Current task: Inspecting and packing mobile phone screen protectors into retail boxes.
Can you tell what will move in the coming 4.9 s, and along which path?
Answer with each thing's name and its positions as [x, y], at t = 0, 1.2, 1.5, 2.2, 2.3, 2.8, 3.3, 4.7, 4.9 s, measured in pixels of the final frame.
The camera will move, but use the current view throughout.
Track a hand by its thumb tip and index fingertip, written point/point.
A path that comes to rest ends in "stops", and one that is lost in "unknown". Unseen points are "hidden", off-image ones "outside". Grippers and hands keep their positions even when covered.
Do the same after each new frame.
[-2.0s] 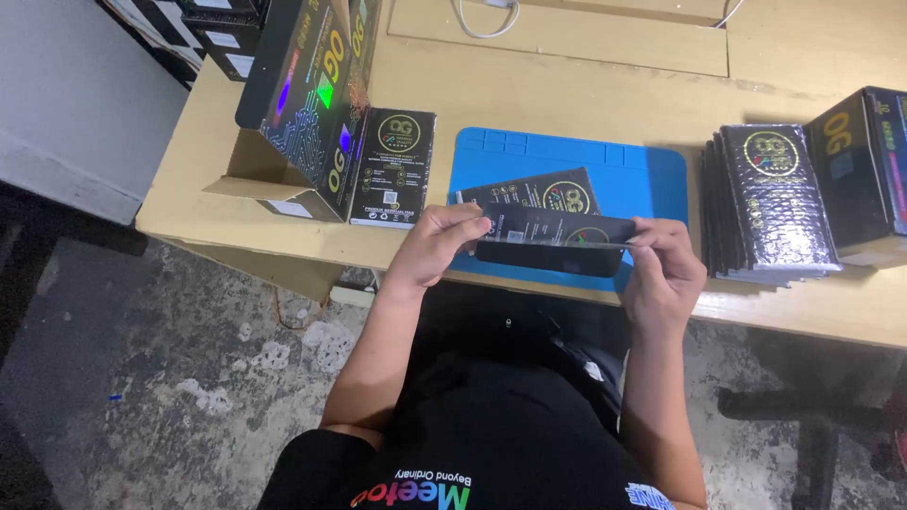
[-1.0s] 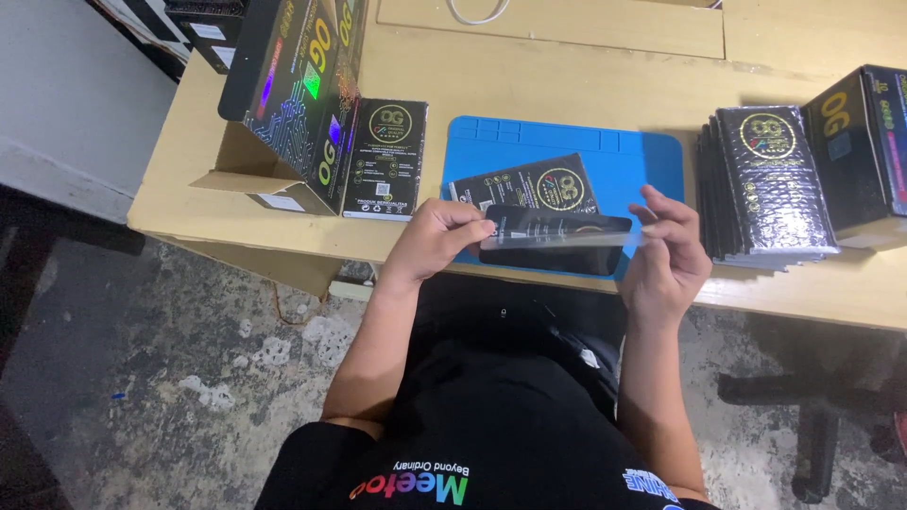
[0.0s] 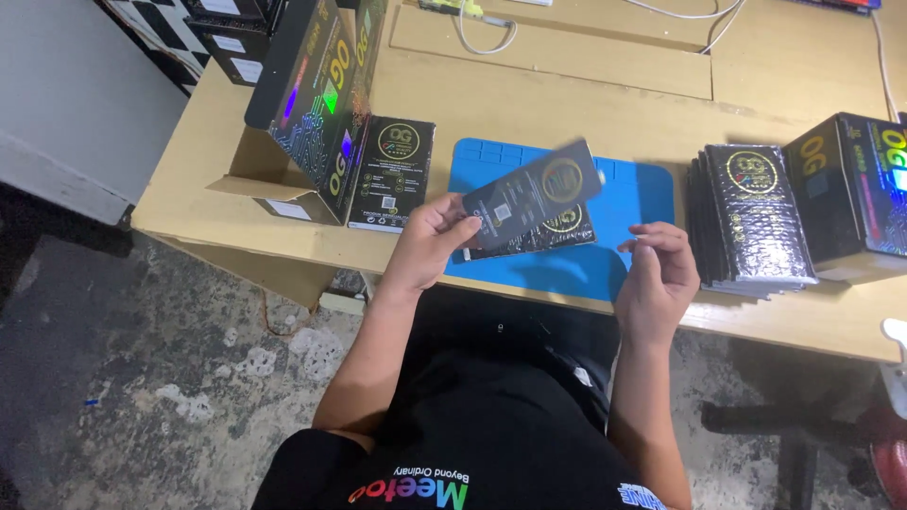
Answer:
black phone screen with OG film: [529, 195] [497, 169] [498, 165] [515, 154] [519, 156] [518, 161] [569, 190] [563, 203] [560, 204]
left hand: [482, 221]/[487, 204] [480, 232]/[469, 191] [477, 233]/[469, 195] [519, 225]/[496, 190] [527, 226]/[503, 193] [516, 227]/[498, 195] [540, 249]/[529, 211] [525, 217]/[543, 219] [503, 207]/[530, 211]
right hand: [641, 244]/[636, 243] [489, 261]/[484, 204] [506, 236]/[506, 181] [518, 233]/[522, 194] [531, 227]/[532, 190] [580, 214]/[527, 181] [570, 223]/[568, 198] [559, 232]/[551, 215] [560, 233]/[553, 217]

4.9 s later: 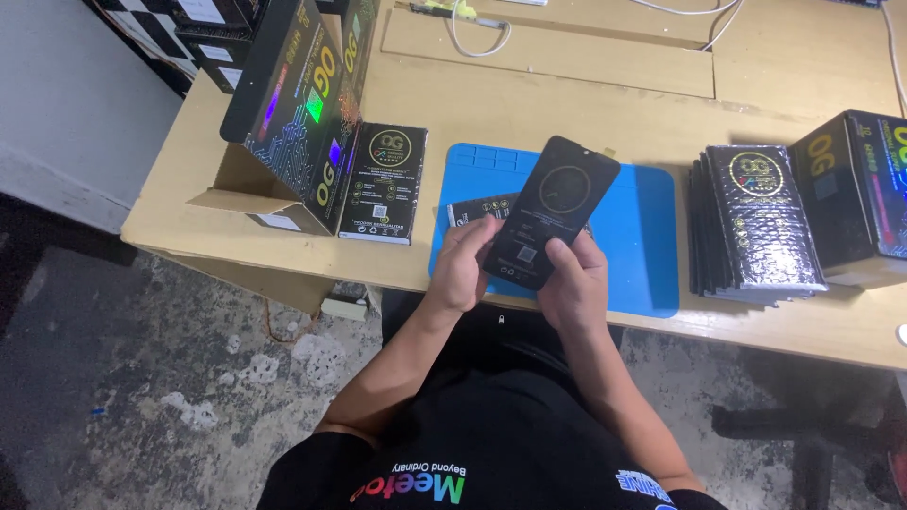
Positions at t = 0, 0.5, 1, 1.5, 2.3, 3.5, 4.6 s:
black phone screen with OG film: [551, 213] [557, 218] [573, 226] [555, 222] [529, 234] [521, 236] [555, 172]
left hand: [492, 216]/[521, 220] [530, 255]/[536, 236] [535, 262]/[542, 253] [530, 257]/[539, 247] [491, 189]/[509, 179] [495, 185]/[511, 172] [526, 236]/[533, 213]
right hand: [553, 242]/[544, 225] [561, 240]/[558, 222] [596, 229]/[572, 224] [568, 236]/[567, 214] [552, 245]/[547, 224] [544, 245]/[535, 223] [548, 239]/[551, 208]

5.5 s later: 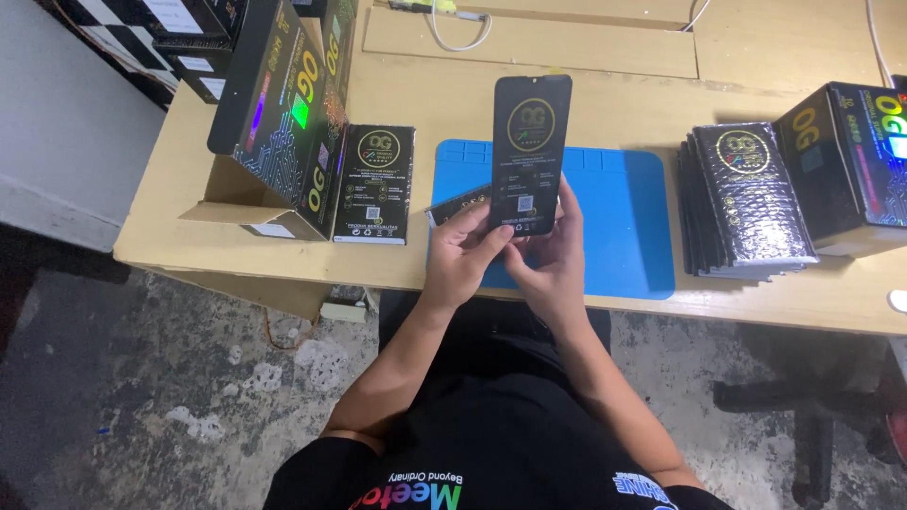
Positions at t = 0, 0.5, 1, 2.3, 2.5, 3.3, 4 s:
black phone screen with OG film: [527, 156] [525, 168] [471, 172] [456, 175] [456, 175] [462, 171] [483, 173]
left hand: [515, 228]/[519, 198] [507, 228]/[485, 177] [450, 213]/[478, 179] [455, 225]/[476, 180] [455, 224]/[479, 180] [452, 228]/[467, 181] [493, 248]/[506, 200]
right hand: [496, 241]/[558, 172] [536, 240]/[538, 209] [484, 272]/[492, 226] [497, 281]/[481, 279] [501, 277]/[486, 277] [521, 297]/[511, 258] [520, 265]/[516, 232]

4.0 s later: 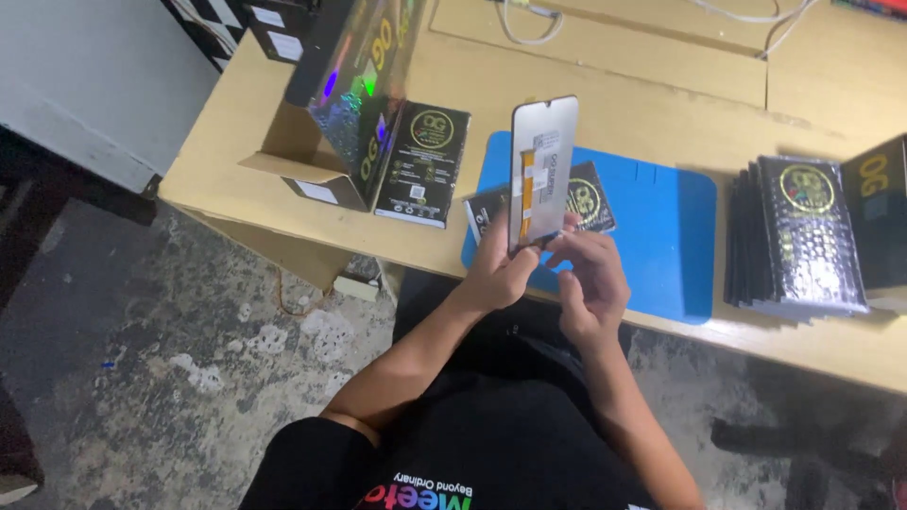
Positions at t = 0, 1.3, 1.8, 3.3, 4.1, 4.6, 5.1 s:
black phone screen with OG film: [541, 173] [553, 181] [598, 239] [603, 240] [619, 227] [606, 238] [572, 271]
left hand: [537, 249]/[559, 203] [554, 263]/[562, 175] [560, 293]/[603, 218] [567, 292]/[592, 217] [583, 296]/[613, 262] [583, 319]/[602, 313] [575, 302]/[584, 295]
right hand: [564, 270]/[564, 236] [574, 275]/[567, 260] [600, 261]/[593, 263] [643, 249]/[682, 216] [610, 240]/[653, 189] [602, 251]/[637, 189] [569, 281]/[591, 200]

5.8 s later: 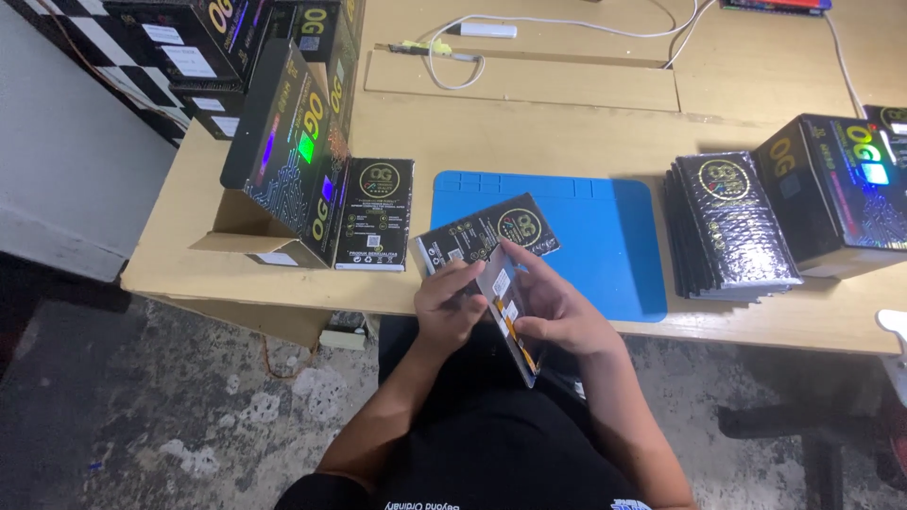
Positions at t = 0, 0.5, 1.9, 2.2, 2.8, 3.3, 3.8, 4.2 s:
black phone screen with OG film: [512, 312] [561, 262] [661, 254] [660, 258] [666, 250] [648, 251] hidden hidden
black OG bubble pouch: [485, 241] [485, 241] [501, 259] [506, 269] [521, 270] [555, 268] [571, 260] [582, 257]
left hand: [488, 298]/[483, 264] [552, 320]/[547, 282] [516, 297]/[521, 220] [522, 304]/[533, 238] [527, 316]/[551, 241] [559, 314]/[575, 230] [591, 307]/[562, 210] [562, 281]/[554, 211]
right hand: [505, 328]/[499, 236] [551, 272]/[613, 207] [640, 282]/[648, 256] [642, 288]/[651, 258] [633, 280]/[648, 246] [638, 290]/[629, 254] [595, 341]/[611, 280] [570, 327]/[582, 285]

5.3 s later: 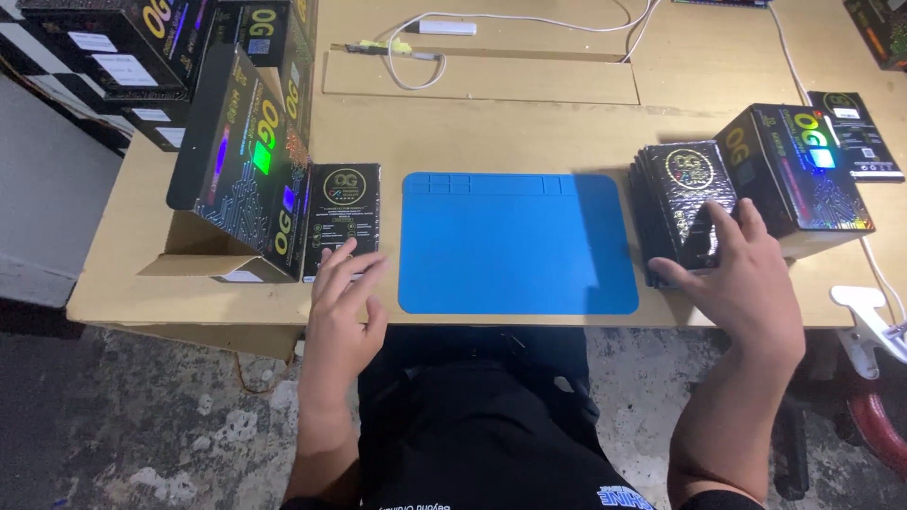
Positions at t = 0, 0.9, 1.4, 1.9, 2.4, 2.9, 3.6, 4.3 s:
black OG bubble pouch: [343, 220] [363, 225] [485, 261] [482, 266] [483, 274] [406, 209] [385, 221] [385, 221]
black phone screen with OG film: hidden hidden hidden hidden hidden [686, 270] [517, 247] [523, 252]
left hand: [367, 292]/[389, 260] [396, 263]/[347, 213] [444, 307]/[475, 250] [455, 311]/[452, 231] [436, 292]/[455, 237] [432, 256]/[357, 202] [461, 284]/[467, 271] [473, 299]/[476, 263]
right hand: [654, 262]/[708, 200] [606, 291]/[610, 253] [557, 260]/[569, 244] [553, 264]/[547, 259] [522, 289]/[515, 284] [726, 313]/[728, 343] [571, 246]/[562, 238] [595, 244]/[597, 235]

